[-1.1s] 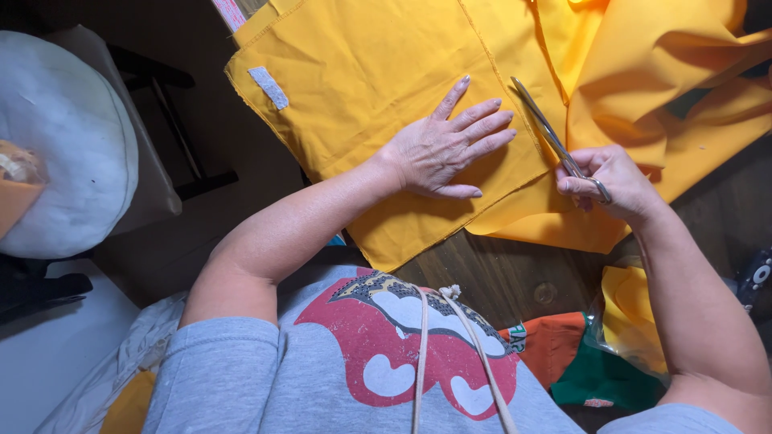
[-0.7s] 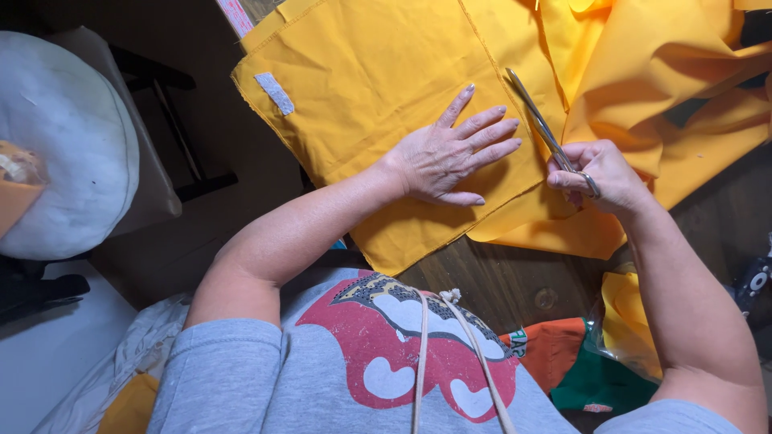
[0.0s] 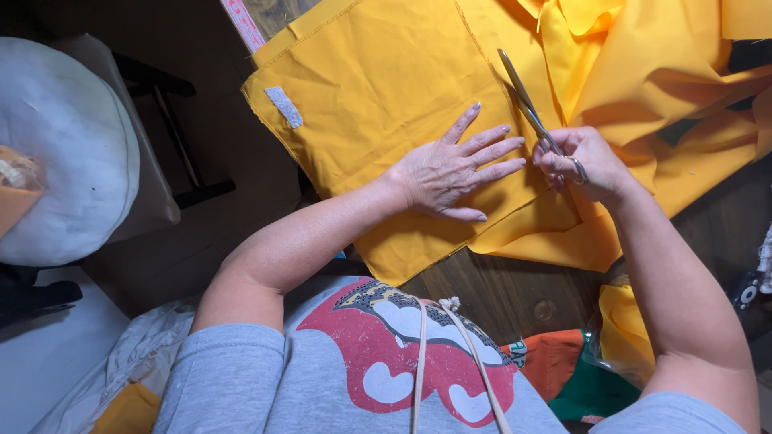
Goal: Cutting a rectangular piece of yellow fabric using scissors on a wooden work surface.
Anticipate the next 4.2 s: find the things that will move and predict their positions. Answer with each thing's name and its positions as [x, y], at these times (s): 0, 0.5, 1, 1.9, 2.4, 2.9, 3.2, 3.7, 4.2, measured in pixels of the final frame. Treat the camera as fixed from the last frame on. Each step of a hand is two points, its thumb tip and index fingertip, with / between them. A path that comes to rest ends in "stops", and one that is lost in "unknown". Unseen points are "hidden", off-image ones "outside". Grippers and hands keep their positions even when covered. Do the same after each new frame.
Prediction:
metal scissors: [538, 123] [527, 101] [517, 85] [506, 53] [497, 30] [497, 32] [492, 21] outside outside
left hand: [486, 221]/[524, 162] [488, 216]/[523, 161] [488, 220]/[525, 165] [486, 220]/[519, 164] [487, 218]/[517, 165] [449, 67]/outside stops
right hand: [540, 162]/[539, 165] [522, 140]/[529, 143] [511, 123]/[524, 133] [493, 94]/[507, 96] [488, 60]/[502, 81] [491, 66]/[502, 79] [485, 53]/[498, 70] [471, 33]/[480, 49] [461, 14]/[467, 35]

